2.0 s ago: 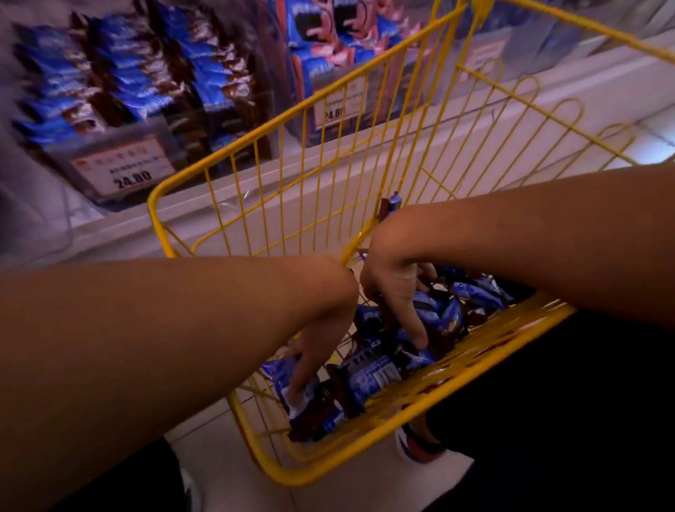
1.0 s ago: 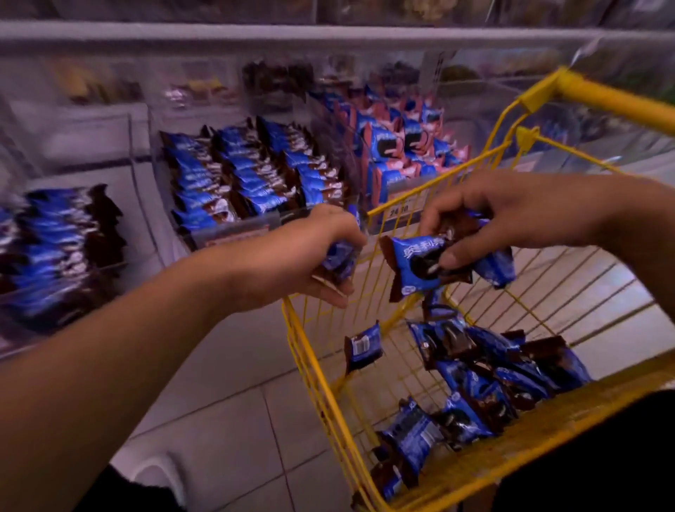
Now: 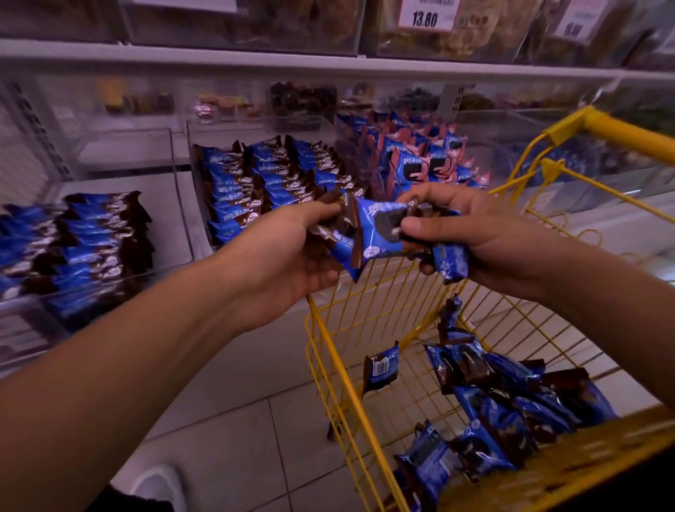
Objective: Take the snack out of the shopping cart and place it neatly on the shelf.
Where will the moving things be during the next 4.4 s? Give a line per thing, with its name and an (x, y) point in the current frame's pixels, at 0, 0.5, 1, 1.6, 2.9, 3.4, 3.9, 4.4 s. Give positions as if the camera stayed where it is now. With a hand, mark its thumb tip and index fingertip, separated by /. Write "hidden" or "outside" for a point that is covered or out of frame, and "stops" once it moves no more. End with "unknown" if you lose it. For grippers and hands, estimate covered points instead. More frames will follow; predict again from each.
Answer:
blue and brown snack packet: (333, 239) (316, 219) (261, 210) outside hidden (49, 218) (149, 185) (161, 204)
blue and brown snack packet: (378, 229) (362, 248) (307, 206) outside hidden hidden hidden hidden
blue and brown snack packet: (448, 257) (440, 222) (371, 228) (67, 217) (75, 312) stops
left hand: (341, 209)/(359, 223) (370, 260)/(385, 255) (332, 223)/(346, 213) (47, 173)/(53, 185) (54, 221)/(33, 227) (59, 185)/(101, 206) (132, 261)/(117, 225) (127, 274)/(118, 242)
right hand: (409, 230)/(398, 212) (411, 187)/(385, 184) (390, 235)/(369, 180) (106, 230)/(97, 206) (101, 239)/(107, 248) (84, 232)/(42, 200) (148, 195)/(143, 161) (157, 210)/(156, 181)

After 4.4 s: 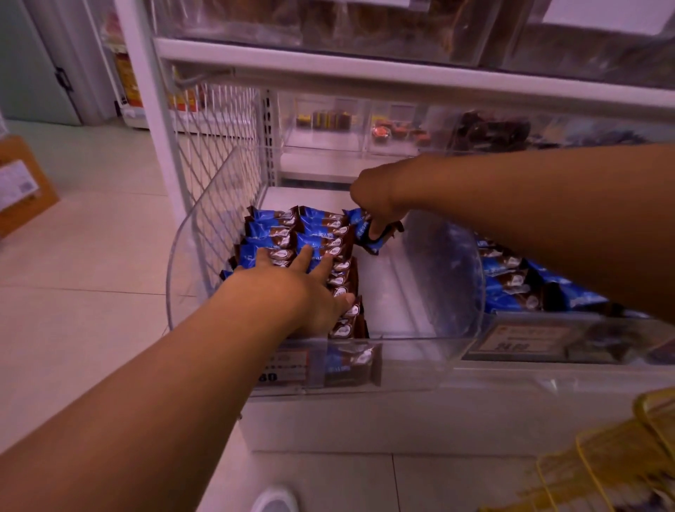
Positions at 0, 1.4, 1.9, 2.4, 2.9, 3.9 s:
left hand: (347, 304)/(332, 263) (398, 261)/(369, 264) outside outside/(627, 510) outside outside
right hand: (365, 235)/(367, 205) (417, 208)/(414, 181) outside outside outside outside

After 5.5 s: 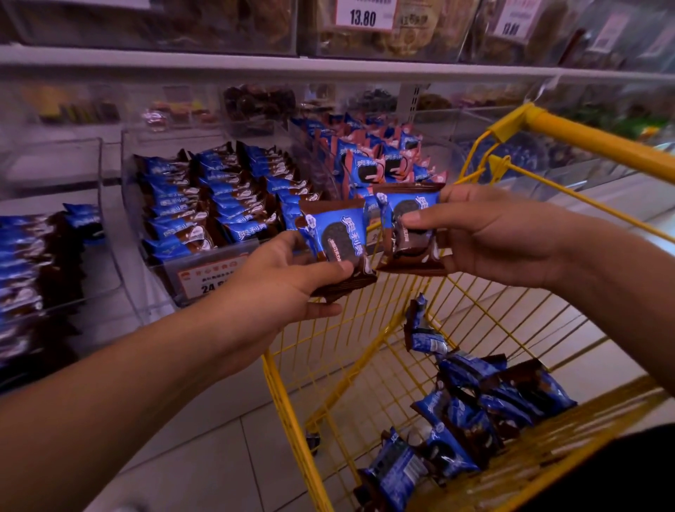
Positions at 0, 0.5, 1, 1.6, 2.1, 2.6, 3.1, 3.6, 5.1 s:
blue and brown snack packet: (343, 279) (323, 190) (238, 174) outside (50, 199) (83, 214) (82, 223) stops
blue and brown snack packet: (337, 239) (321, 229) (254, 211) (9, 192) (77, 233) (91, 230) (92, 232) (82, 236) (82, 236)
blue and brown snack packet: (409, 227) (370, 239) (288, 262) (39, 213) (106, 246) (118, 250) (108, 250) (84, 256) (84, 256)
blue and brown snack packet: (394, 469) (394, 469) hidden hidden hidden hidden hidden hidden (354, 392)
blue and brown snack packet: (416, 314) (416, 314) (416, 314) hidden hidden hidden hidden hidden (427, 332)
blue and brown snack packet: (428, 341) (428, 341) (428, 341) hidden hidden hidden hidden hidden (463, 357)
left hand: (348, 268)/(344, 239) (337, 296)/(315, 186) (267, 334)/(238, 147) outside (38, 286)/(41, 251) (47, 289)/(65, 264) (45, 288)/(66, 264) (46, 269)/(32, 252) (386, 401)/(358, 380)
right hand: (408, 227)/(382, 220) (371, 265)/(360, 192) (286, 297)/(265, 204) (33, 240)/(47, 185) (96, 264)/(95, 225) (110, 263)/(111, 216) (113, 256)/(102, 214) (76, 250)/(59, 195) (433, 338)/(424, 327)

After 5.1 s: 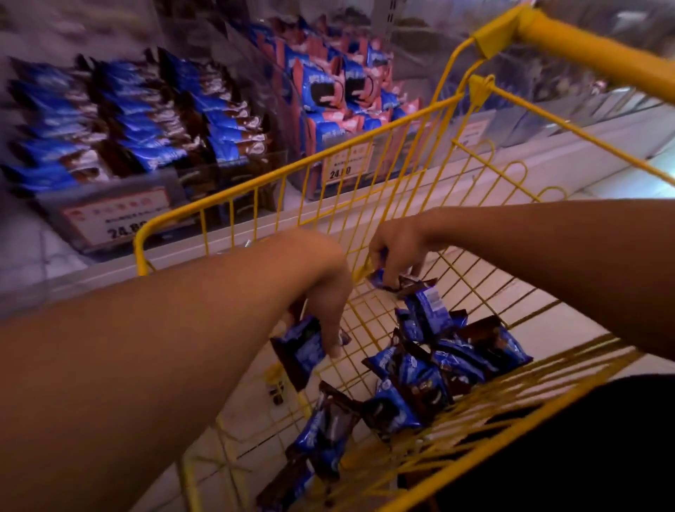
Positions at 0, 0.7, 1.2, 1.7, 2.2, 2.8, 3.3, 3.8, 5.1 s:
blue and brown snack packet: (304, 346) (219, 202) (223, 205) (251, 195) (213, 238) (252, 232) (189, 156) (222, 187) outside
blue and brown snack packet: (388, 281) (316, 183) (292, 158) (317, 136) (262, 214) (265, 206) (195, 145) (219, 174) outside
blue and brown snack packet: (424, 306) (379, 177) (360, 197) (391, 165) (348, 205) (338, 179) (252, 137) (217, 159) outside
left hand: (337, 354)/(309, 333) (237, 212)/(241, 196) (252, 192)/(265, 184) (254, 223)/(266, 169) (265, 186)/(300, 210) (285, 201)/(293, 193) (231, 152)/(207, 139) (212, 127)/(250, 114) outside
right hand: (396, 287)/(387, 277) (362, 151)/(336, 170) (340, 235)/(343, 194) (375, 182)/(339, 110) (327, 241)/(290, 164) (313, 129)/(317, 143) (296, 165)/(277, 136) (254, 192)/(273, 146) outside

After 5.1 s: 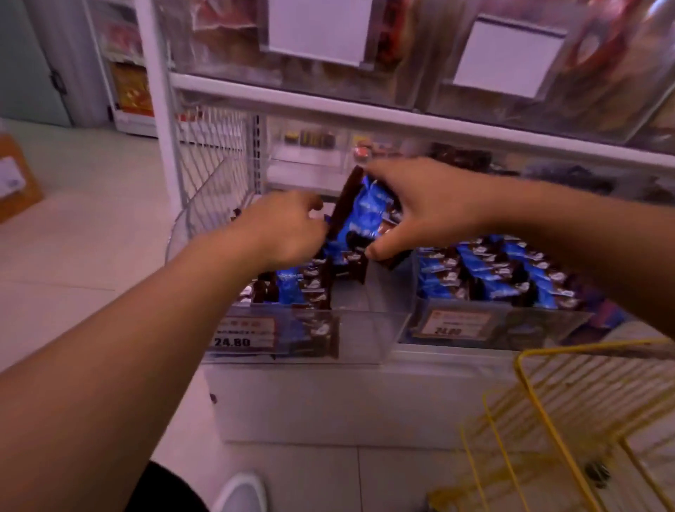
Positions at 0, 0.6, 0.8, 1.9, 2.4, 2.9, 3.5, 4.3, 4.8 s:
blue and brown snack packet: (364, 201) (343, 268) (345, 262) stops
blue and brown snack packet: (367, 213) (346, 279) stops
blue and brown snack packet: (371, 227) (350, 292) stops
blue and brown snack packet: outside outside outside outside outside outside outside (661, 376) (632, 344)
left hand: (326, 219)/(326, 209) (303, 289)/(306, 265) (309, 291)/(304, 255) outside unknown
right hand: (365, 253)/(357, 194) (356, 299)/(336, 241) (351, 307)/(333, 236) outside outside outside outside outside outside

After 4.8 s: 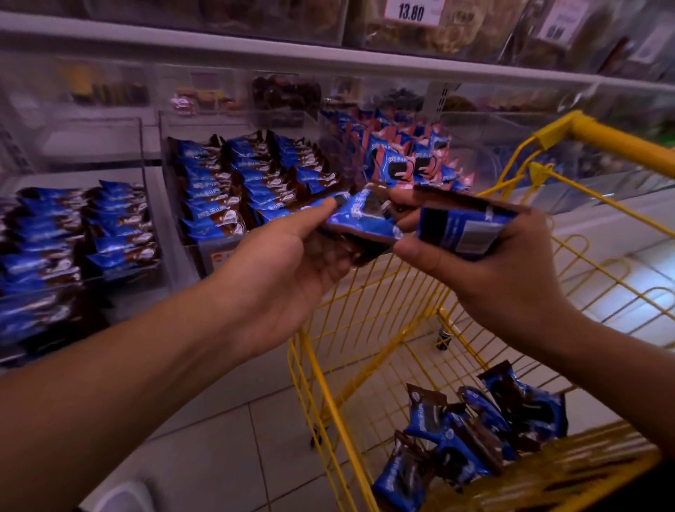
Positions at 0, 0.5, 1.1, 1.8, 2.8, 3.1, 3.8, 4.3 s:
blue and brown snack packet: (337, 232) (353, 273) (349, 272) (325, 239) outside outside outside outside
blue and brown snack packet: (366, 216) (364, 236) (356, 248) (354, 233) (2, 164) outside hidden hidden
blue and brown snack packet: (464, 225) (456, 197) (418, 231) (414, 235) (39, 191) (40, 166) (108, 266) (130, 294)
left hand: (335, 207)/(358, 212) (372, 259)/(373, 218) (366, 272)/(369, 203) (361, 242)/(361, 201) (9, 164)/(7, 152) (27, 198)/(3, 144) outside (16, 202)/(19, 174)
right hand: (403, 239)/(403, 211) (424, 206)/(420, 190) (406, 254)/(402, 169) (415, 231)/(396, 204) (40, 192)/(37, 172) (23, 171)/(46, 159) (117, 287)/(108, 257) (50, 221)/(96, 174)

